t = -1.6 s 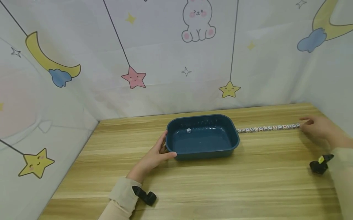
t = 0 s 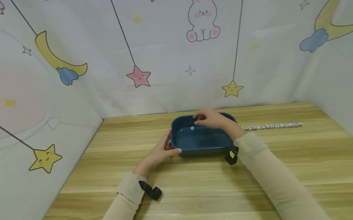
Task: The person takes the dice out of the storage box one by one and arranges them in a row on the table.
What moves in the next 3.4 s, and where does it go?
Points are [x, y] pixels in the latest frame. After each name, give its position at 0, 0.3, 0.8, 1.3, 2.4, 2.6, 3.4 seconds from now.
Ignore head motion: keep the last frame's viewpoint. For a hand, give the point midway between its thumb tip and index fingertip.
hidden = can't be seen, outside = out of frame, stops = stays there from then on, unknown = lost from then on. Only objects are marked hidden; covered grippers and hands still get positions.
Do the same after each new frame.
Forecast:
small white die: [192, 128] [192, 128] [192, 128] [193, 130] [222, 113] [245, 110] [299, 115]
right hand: [191, 121] [188, 126] [189, 129] [189, 131] [218, 114] [239, 111] [291, 114]

